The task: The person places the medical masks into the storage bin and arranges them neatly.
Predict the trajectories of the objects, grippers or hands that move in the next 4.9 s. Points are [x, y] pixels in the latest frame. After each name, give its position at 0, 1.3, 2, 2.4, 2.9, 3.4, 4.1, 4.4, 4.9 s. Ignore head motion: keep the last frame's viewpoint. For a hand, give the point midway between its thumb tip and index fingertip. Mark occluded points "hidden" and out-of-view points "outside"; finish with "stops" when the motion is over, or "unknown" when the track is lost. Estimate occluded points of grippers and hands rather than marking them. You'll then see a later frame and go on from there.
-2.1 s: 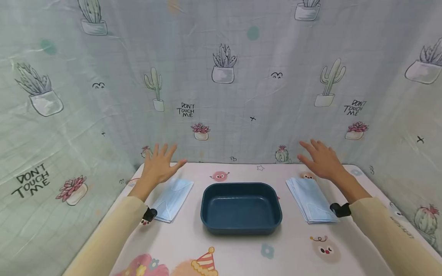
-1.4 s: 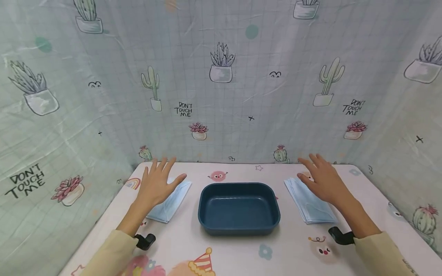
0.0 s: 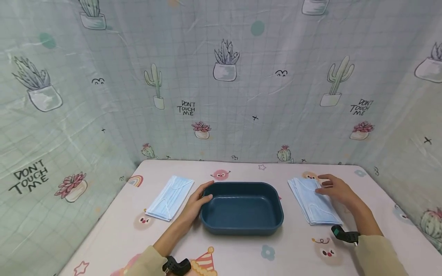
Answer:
light blue medical mask: [316, 201] [316, 201] [318, 199] [316, 191] [317, 195] [320, 194] [318, 195] [318, 196] [314, 190]
right hand: [317, 184] [317, 191] [318, 187] [318, 178] [321, 181] [326, 183] [325, 186] [323, 185] [318, 181]

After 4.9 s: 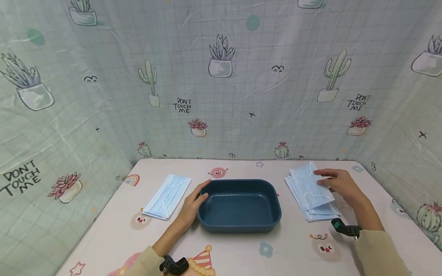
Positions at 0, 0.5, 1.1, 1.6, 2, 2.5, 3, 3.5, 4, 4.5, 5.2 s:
light blue medical mask: [311, 186] [315, 177] [307, 166] [293, 168] [279, 170] [262, 180] [250, 196] [242, 208] [240, 213] [238, 212] [237, 211]
right hand: [315, 177] [315, 166] [309, 158] [295, 161] [278, 163] [260, 171] [244, 188] [235, 201] [233, 208] [234, 205] [234, 201]

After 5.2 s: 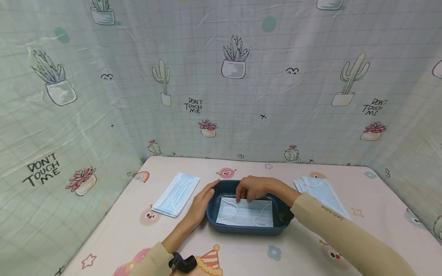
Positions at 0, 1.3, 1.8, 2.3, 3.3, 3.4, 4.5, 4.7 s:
right hand: [243, 203] [245, 199] [260, 192] [277, 191] [297, 187] [297, 186] [314, 184] [320, 184]

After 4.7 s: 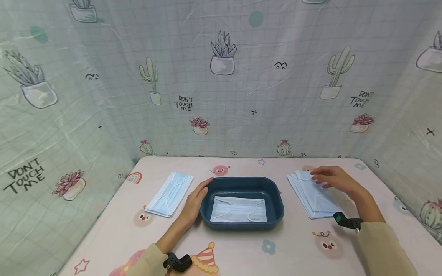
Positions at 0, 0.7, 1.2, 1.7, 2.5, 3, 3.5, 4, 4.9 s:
light blue medical mask: [318, 192] [318, 192] [318, 192] [321, 189] [317, 193] [314, 192] [313, 190] [307, 186] [307, 188]
right hand: [311, 176] [322, 181] stops

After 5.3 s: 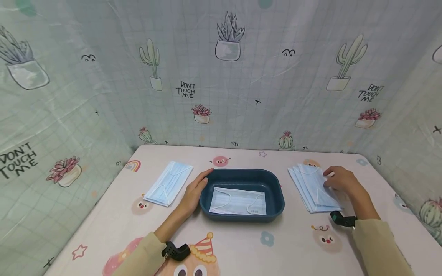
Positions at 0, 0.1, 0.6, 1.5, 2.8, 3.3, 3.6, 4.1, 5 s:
light blue medical mask: [318, 186] [318, 186] [317, 186] [316, 182] [315, 170] [313, 170] [309, 172] [306, 174] [298, 170]
right hand: [327, 181] [326, 181] [321, 180] [317, 170] [313, 156] [309, 157] [306, 159] [302, 161] [294, 160]

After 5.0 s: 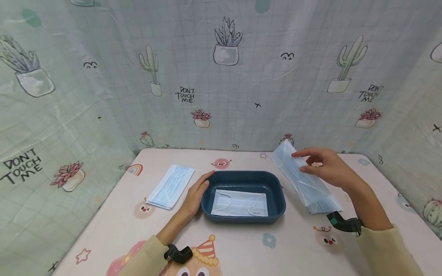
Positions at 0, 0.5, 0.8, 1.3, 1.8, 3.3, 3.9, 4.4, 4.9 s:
light blue medical mask: [300, 172] [287, 178] [279, 176] [264, 172] [255, 174] [240, 188] [234, 193] stops
right hand: [296, 163] [281, 168] [273, 166] [257, 161] [246, 164] [232, 176] [224, 184] stops

